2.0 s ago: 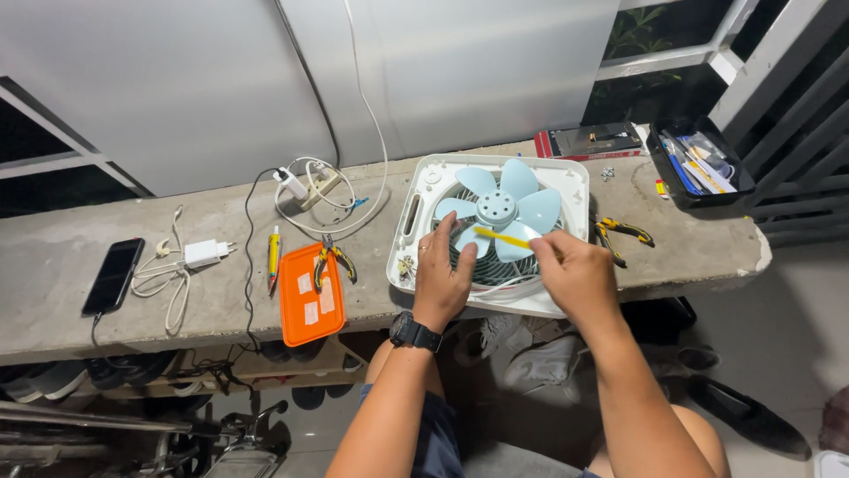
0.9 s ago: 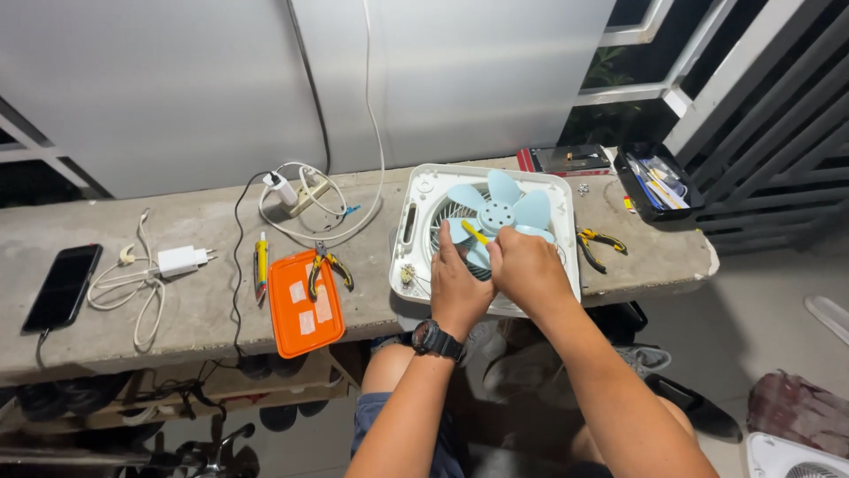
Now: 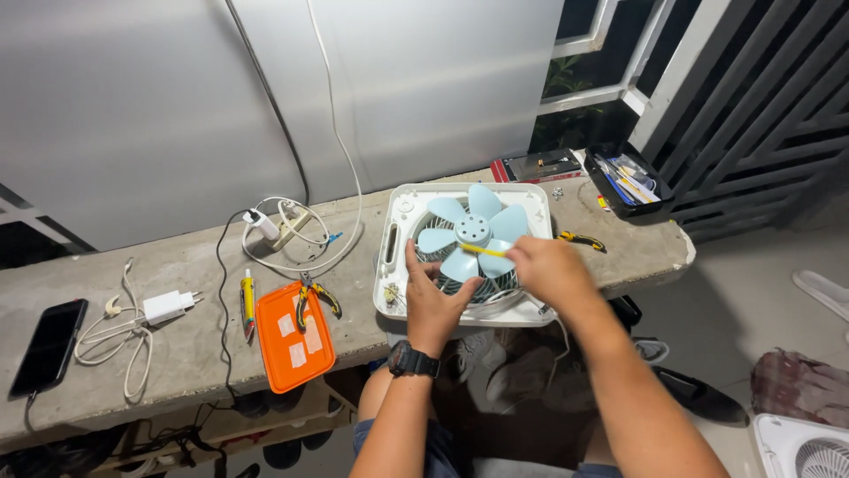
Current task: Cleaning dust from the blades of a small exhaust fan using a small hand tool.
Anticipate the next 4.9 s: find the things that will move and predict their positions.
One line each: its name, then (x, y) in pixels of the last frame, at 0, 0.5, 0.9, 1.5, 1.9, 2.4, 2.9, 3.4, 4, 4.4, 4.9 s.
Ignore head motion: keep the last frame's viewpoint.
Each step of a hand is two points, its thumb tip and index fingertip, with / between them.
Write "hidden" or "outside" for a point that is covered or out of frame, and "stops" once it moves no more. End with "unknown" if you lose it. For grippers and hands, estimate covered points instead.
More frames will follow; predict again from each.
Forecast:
yellow toothbrush: (491, 252) (522, 253) (473, 257) (469, 271) (548, 284) (508, 275) (510, 267) (489, 282) (512, 263) (509, 269) (508, 269)
left hand: (476, 282)/(407, 242) (458, 263)/(415, 235) (449, 257)/(418, 234) (457, 264)/(417, 235) (435, 259)/(414, 234) (487, 276)/(454, 252) (487, 274)/(459, 251) (485, 272)/(459, 248) (478, 274)/(458, 247) (445, 262)/(457, 244) (444, 258)/(457, 245)
right hand: (516, 253)/(516, 256) (539, 262)/(540, 262) (483, 256)/(479, 257) (477, 270)/(473, 266) (566, 292)/(567, 290) (518, 279)/(520, 276) (521, 273)/(521, 265) (492, 285)/(487, 277) (523, 274)/(520, 267) (530, 276)/(529, 269) (523, 274)/(520, 264)

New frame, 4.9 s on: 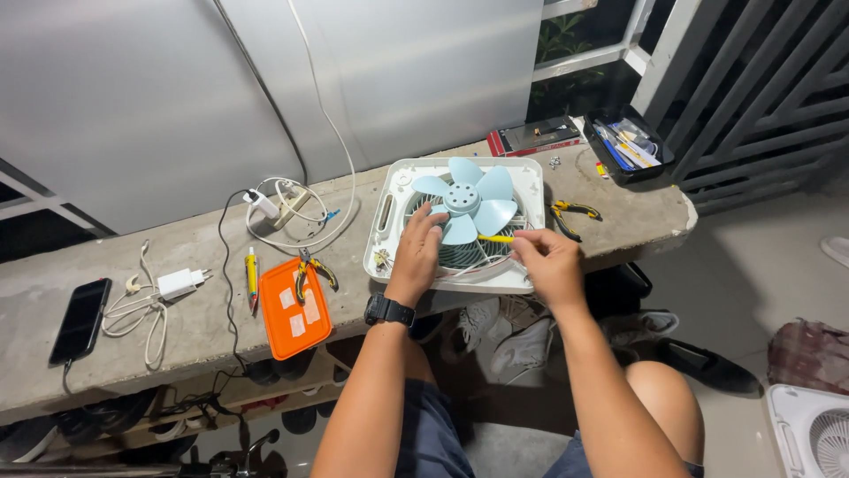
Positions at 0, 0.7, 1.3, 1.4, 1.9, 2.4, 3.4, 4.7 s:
yellow toothbrush: (500, 239) (483, 240) (512, 219) (480, 237) (512, 222) (525, 243) (478, 247) (491, 234)
left hand: (435, 229)/(449, 216) (436, 225)/(450, 213) (408, 233)/(405, 211) (413, 240)/(411, 218) (420, 236)/(415, 214) (469, 243)/(435, 208) (430, 222)/(420, 198) (431, 226)/(421, 195)
right hand: (514, 243)/(512, 233) (491, 241)/(489, 235) (543, 222)/(535, 220) (507, 236)/(501, 239) (536, 227)/(529, 228) (546, 248)/(542, 240) (495, 252)/(489, 242) (505, 235)/(498, 229)

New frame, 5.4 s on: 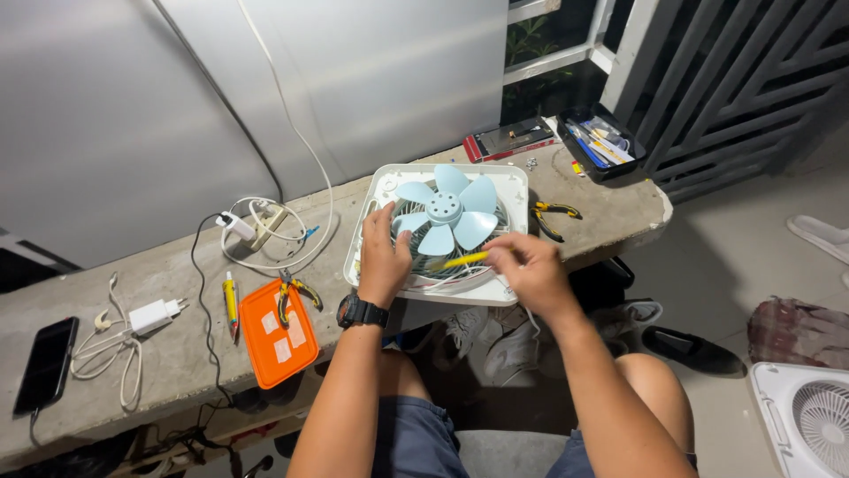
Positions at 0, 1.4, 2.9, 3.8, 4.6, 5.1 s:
yellow toothbrush: (466, 259) (488, 222) (505, 223) (505, 245) (501, 223) (506, 232)
left hand: (407, 233)/(392, 204) (433, 255)/(434, 248) (436, 259)/(440, 251) (480, 336)/(480, 298) (432, 263)/(417, 237) (432, 248)/(401, 226)
right hand: (489, 250)/(483, 246) (516, 218)/(512, 223) (529, 221)/(529, 226) (534, 252)/(532, 263) (530, 231)/(524, 238) (541, 232)/(534, 233)

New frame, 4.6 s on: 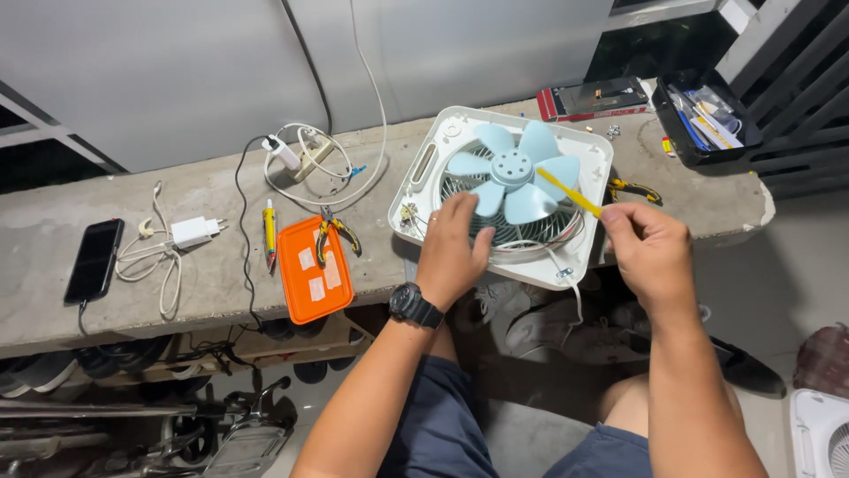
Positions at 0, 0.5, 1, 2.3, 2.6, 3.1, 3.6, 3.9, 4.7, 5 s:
yellow toothbrush: (577, 198) (579, 208) (539, 197) (586, 202) (529, 237) (574, 188) (563, 208) (556, 221) (569, 231) (562, 231)
left hand: (488, 229)/(476, 197) (493, 213)/(462, 182) (507, 215)/(472, 184) (493, 204)/(461, 172) (505, 210)/(470, 175) (512, 216)/(480, 178) (487, 211)/(465, 170) (485, 207)/(464, 168) (512, 211)/(480, 184) (513, 211)/(480, 184)
right hand: (610, 212)/(601, 218) (620, 214)/(612, 215) (567, 195)/(566, 198) (623, 206)/(617, 211) (554, 228)/(548, 233) (607, 184)/(601, 188) (597, 211)/(589, 217) (591, 225)/(581, 233) (588, 242)/(589, 234) (584, 240)/(584, 232)

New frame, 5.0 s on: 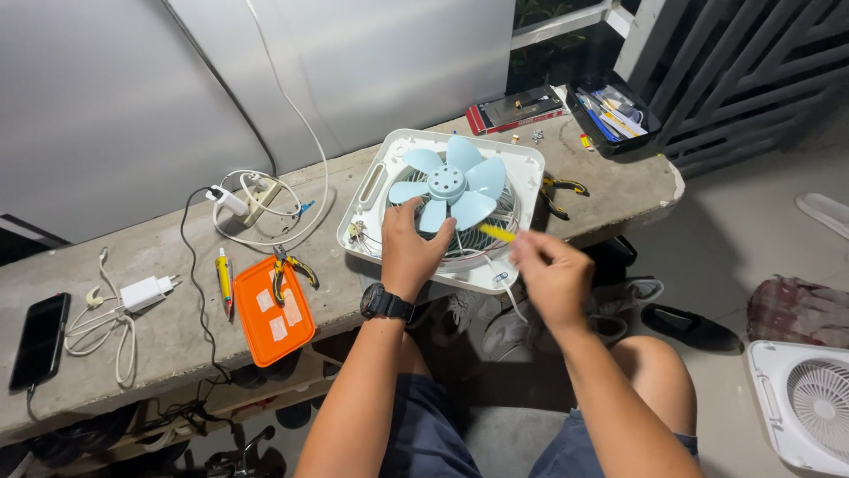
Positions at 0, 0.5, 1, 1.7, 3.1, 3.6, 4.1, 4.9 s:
yellow toothbrush: (499, 234) (548, 217) (498, 236) (502, 222) (515, 214) (528, 227) (546, 219) hidden
left hand: (452, 222)/(419, 202) (457, 222)/(422, 203) (462, 222)/(428, 203) (464, 223)/(430, 205) (447, 222)/(420, 202) (447, 221)/(419, 200) (446, 221)/(419, 201) (429, 243)/(403, 213)
right hand: (519, 239)/(518, 231) (562, 221)/(564, 215) (504, 240)/(507, 231) (512, 228)/(512, 221) (533, 214)/(531, 211) (550, 232)/(542, 232) (562, 230)/(555, 225) (540, 215)/(537, 215)

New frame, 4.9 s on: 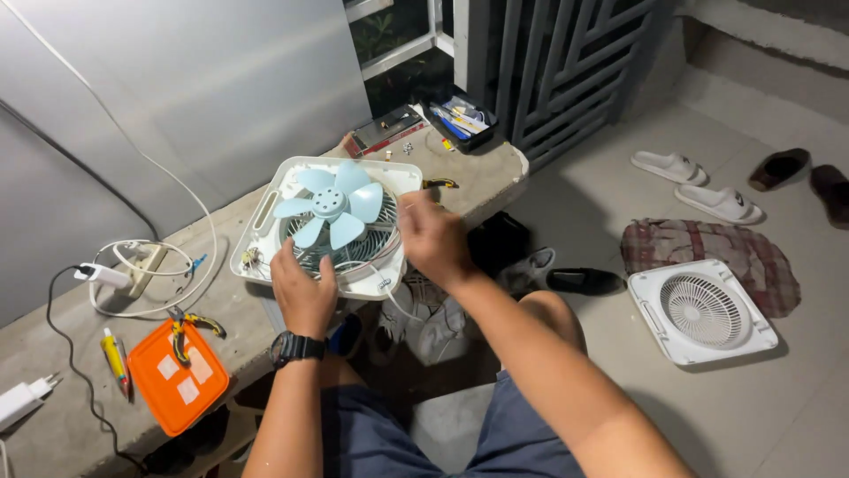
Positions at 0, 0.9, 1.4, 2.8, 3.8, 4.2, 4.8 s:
yellow toothbrush: hidden (385, 222) (407, 210) (391, 239) (399, 228) (388, 230) (389, 228)
left hand: (326, 261)/(292, 239) (319, 258)/(276, 233) (362, 240)/(345, 214) (359, 233)/(330, 228) (353, 238)/(327, 230) stops
right hand: (404, 208)/(402, 208) (411, 232)/(415, 240) (427, 228)/(426, 231) (400, 245)/(399, 243) (415, 228)/(407, 232) (404, 224)/(396, 228) (401, 223)/(393, 229)

